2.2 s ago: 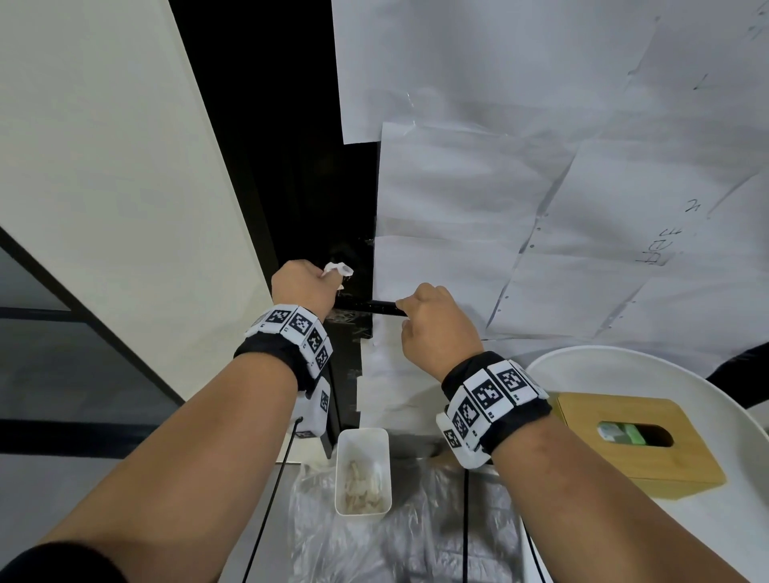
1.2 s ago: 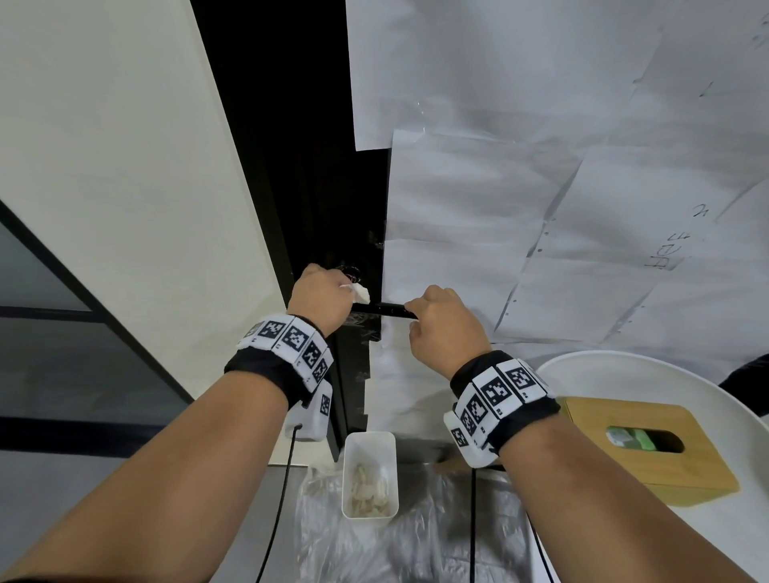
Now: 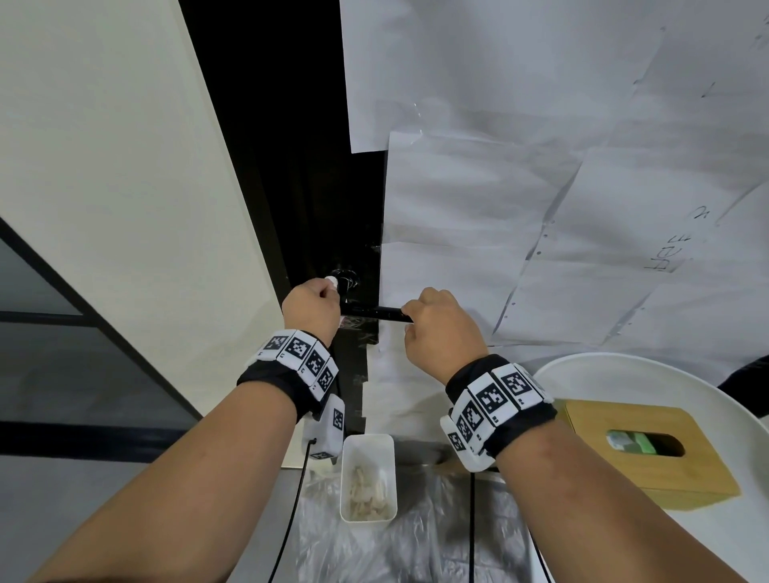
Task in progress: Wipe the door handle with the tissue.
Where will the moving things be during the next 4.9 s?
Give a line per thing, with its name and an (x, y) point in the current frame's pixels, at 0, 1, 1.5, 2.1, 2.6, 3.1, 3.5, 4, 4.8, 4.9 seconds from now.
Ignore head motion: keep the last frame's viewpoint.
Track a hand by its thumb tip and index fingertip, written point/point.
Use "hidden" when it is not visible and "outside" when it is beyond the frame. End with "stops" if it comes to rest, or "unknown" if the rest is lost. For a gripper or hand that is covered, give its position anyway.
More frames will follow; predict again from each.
white tissue: (332, 284) (359, 296) (335, 311) (324, 299) (358, 297) (354, 294) (350, 293) (361, 294) (344, 288) (354, 292)
left hand: (328, 283)/(332, 280) (342, 298)/(351, 295) (333, 306)/(344, 297) (311, 300)/(321, 296) (335, 306)/(352, 295) (333, 312)/(352, 296) (329, 317)/(352, 293) (340, 308)/(360, 288) (336, 299)/(342, 283) (346, 297)/(350, 285)

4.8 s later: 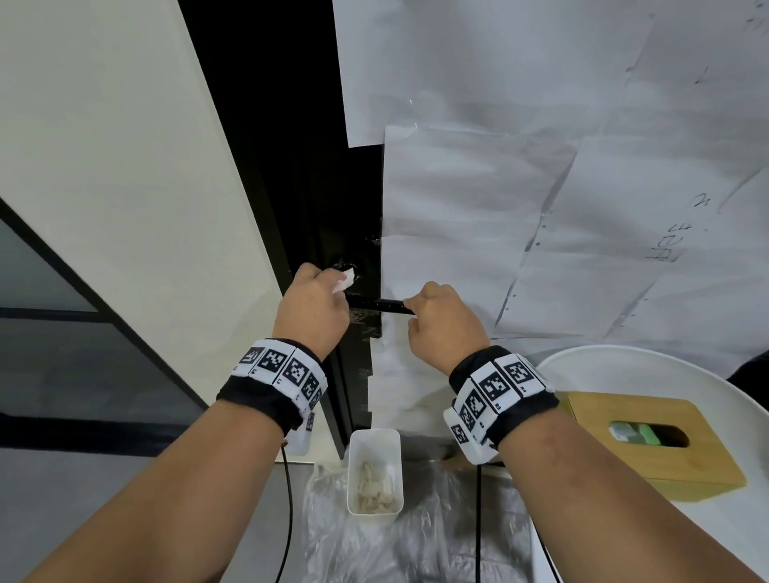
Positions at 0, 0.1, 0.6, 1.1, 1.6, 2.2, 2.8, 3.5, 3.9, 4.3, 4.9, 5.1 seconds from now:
white tissue: (345, 280) (355, 284) (365, 307) (368, 301) (359, 291) (383, 310) (392, 307) (426, 308) (393, 313) (379, 294) (399, 306) (389, 300)
left hand: (337, 291)/(343, 276) (347, 289)/(351, 278) (354, 298)/(357, 294) (342, 293)/(344, 296) (343, 293)/(346, 276) (341, 287)/(344, 272) (342, 284)/(352, 285) (342, 285)/(353, 289) (344, 290)/(353, 290) (349, 282)/(357, 275) (395, 304)/(392, 316) (380, 312)/(381, 317)
right hand: (421, 318)/(409, 309) (420, 316)/(409, 307) (386, 299)/(384, 289) (408, 290)/(404, 285) (362, 304)/(373, 284) (420, 318)/(405, 309) (426, 317)/(414, 319) (433, 316)/(421, 317) (393, 322)/(386, 317) (398, 295)/(394, 293) (428, 318)/(412, 313) (434, 318)/(419, 320)

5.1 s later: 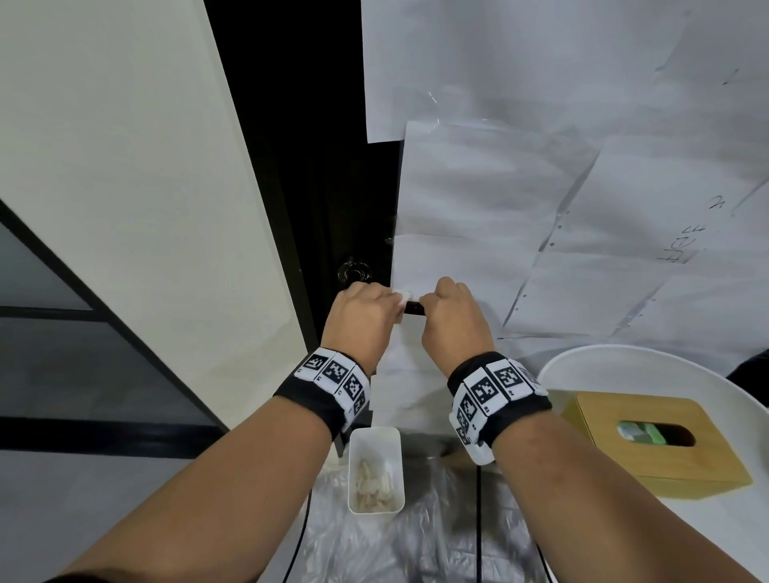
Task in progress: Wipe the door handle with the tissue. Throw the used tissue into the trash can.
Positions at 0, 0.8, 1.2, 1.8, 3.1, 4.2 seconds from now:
white tissue: (401, 301) (349, 284) (350, 284) (350, 291) (394, 303) (380, 439)
left hand: (393, 313)/(393, 317) (345, 282)/(348, 303) (352, 277)/(352, 302) (350, 284)/(351, 308) (376, 319)/(395, 307) (362, 435)/(369, 431)
right hand: (449, 319)/(433, 320) (449, 316)/(433, 318) (447, 314)/(432, 315) (447, 313)/(430, 314) (429, 317)/(421, 316) (404, 439)/(397, 438)

